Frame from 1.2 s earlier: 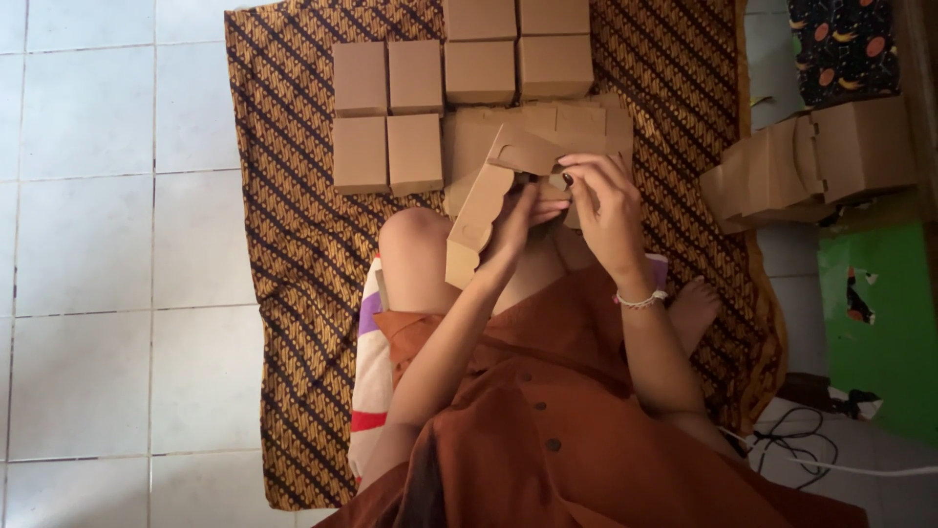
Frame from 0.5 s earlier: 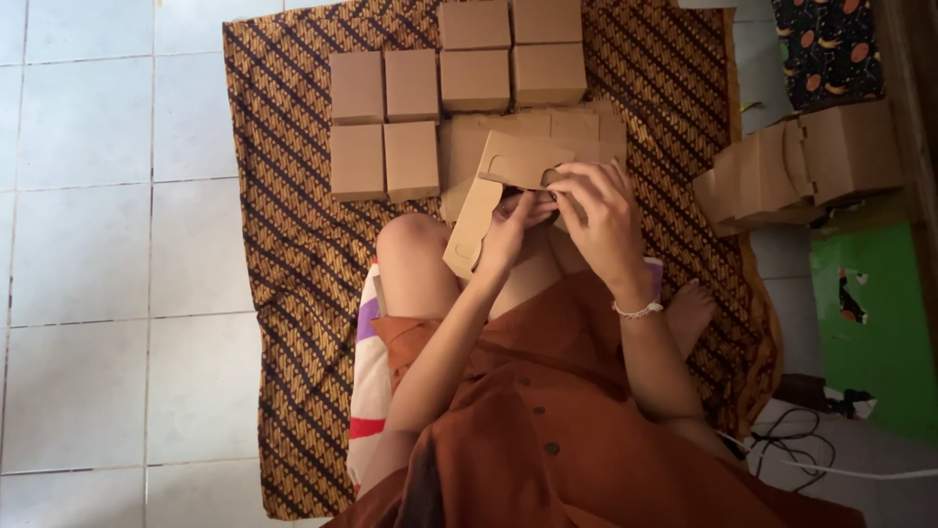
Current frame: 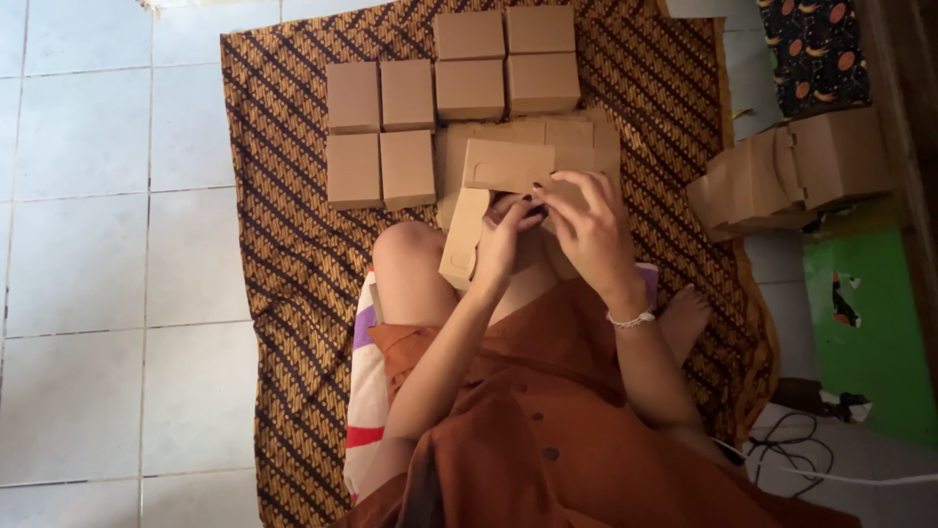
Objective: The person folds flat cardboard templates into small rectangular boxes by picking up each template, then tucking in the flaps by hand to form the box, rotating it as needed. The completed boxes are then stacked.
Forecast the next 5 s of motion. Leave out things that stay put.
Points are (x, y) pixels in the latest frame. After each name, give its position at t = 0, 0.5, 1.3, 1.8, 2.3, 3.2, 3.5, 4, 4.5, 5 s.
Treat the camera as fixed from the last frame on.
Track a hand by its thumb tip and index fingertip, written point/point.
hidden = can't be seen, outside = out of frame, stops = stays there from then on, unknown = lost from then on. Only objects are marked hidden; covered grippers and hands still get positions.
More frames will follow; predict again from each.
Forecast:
brown cardboard box template: (501, 197) (499, 188) (491, 186) (509, 182) (486, 204) (526, 197) (531, 199) (536, 200) (518, 215) (512, 217)
left hand: (529, 203)/(525, 194) (523, 197)/(497, 186) (516, 195)/(490, 177) (562, 218)/(543, 182) (553, 188)/(519, 175) (558, 258)/(549, 238) (491, 242)/(475, 207) (493, 240)/(467, 208) (496, 224)/(468, 199) (495, 218)/(449, 196)
right hand: (551, 207)/(538, 194) (549, 210)/(531, 187) (553, 209)/(533, 183) (547, 214)/(570, 135) (540, 241)/(556, 165) (595, 175)/(599, 129) (601, 186)/(607, 145) (605, 191)/(611, 152) (576, 227)/(557, 194) (572, 236)/(542, 213)

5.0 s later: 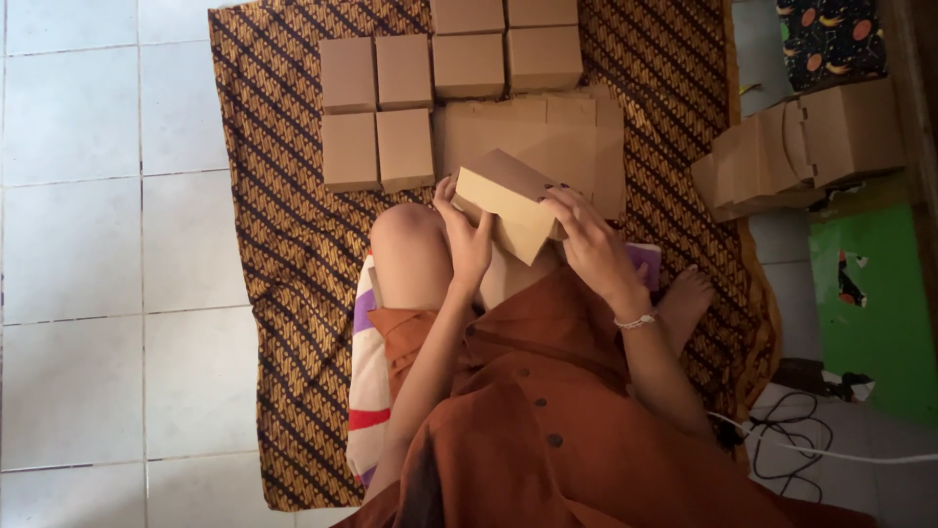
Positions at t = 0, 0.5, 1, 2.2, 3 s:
left hand: (492, 203)/(445, 181) (487, 231)/(454, 180) (466, 182)/(456, 147) (470, 206)/(469, 195) (470, 202)/(462, 179)
right hand: (571, 221)/(541, 198) (558, 243)/(529, 216) (549, 265)/(520, 235) (515, 265)/(526, 231) (547, 203)/(578, 164)

